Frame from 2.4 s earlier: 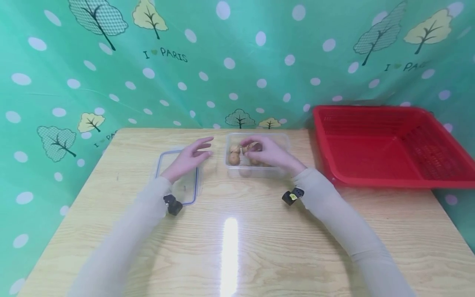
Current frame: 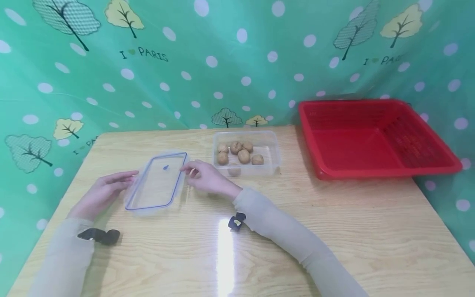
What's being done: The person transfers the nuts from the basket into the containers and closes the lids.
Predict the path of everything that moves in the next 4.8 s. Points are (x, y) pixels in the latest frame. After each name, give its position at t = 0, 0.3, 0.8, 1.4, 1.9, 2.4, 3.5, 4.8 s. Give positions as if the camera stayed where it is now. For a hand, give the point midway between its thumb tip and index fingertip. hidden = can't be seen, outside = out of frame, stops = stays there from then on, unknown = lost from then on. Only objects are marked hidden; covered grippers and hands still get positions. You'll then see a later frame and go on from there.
clear plastic lid with blue rim: (157, 181) (158, 177) (151, 173) (159, 167) (163, 165) (171, 160) (211, 159) (220, 133)
left hand: (130, 179) (129, 175) (122, 168) (124, 156) (131, 157) (141, 155) (179, 134) (187, 132)
right hand: (180, 177) (179, 177) (180, 171) (180, 165) (187, 154) (193, 151) (225, 134) (249, 131)

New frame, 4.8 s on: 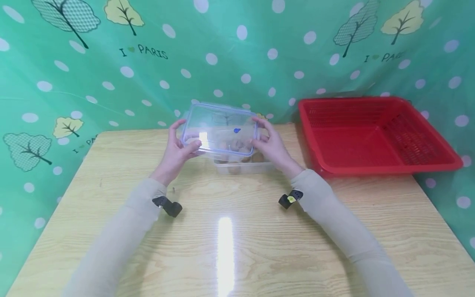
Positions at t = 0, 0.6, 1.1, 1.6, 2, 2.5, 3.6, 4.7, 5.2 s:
clear plastic lid with blue rim: (220, 130) (237, 139) (246, 143) (247, 146) (246, 146) (246, 146) (239, 144) stops
clear plastic container of walnuts: (246, 153) (246, 153) (246, 153) (246, 153) (246, 153) (246, 152) (239, 150) stops
left hand: (187, 130) (196, 138) (207, 141) (208, 144) (208, 145) (208, 145) (203, 148) stops
right hand: (249, 129) (264, 128) (271, 133) (272, 136) (273, 137) (275, 138) (268, 138) (265, 139) (263, 141)

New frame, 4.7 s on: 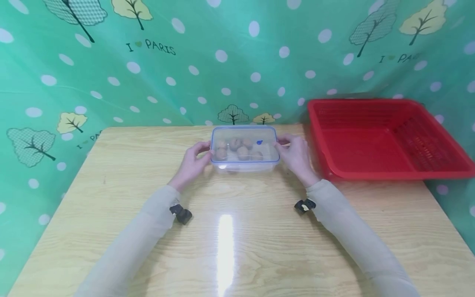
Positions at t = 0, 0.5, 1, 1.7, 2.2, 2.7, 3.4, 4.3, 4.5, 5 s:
left hand: (209, 147) (208, 146) (218, 134) (232, 135) (234, 138) (235, 138) (236, 138) (233, 142) (233, 148) (233, 151)
right hand: (274, 140) (271, 142) (273, 140) (252, 135) (241, 137) (242, 136) (242, 136) (242, 137) (242, 137) (243, 141)

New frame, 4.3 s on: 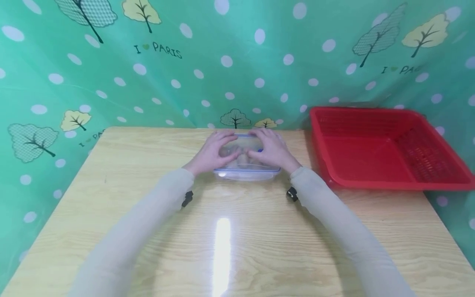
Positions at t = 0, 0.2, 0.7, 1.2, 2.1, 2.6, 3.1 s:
left hand: (236, 146) (235, 151) stops
right hand: (244, 141) (244, 141) (245, 145) (248, 158) stops

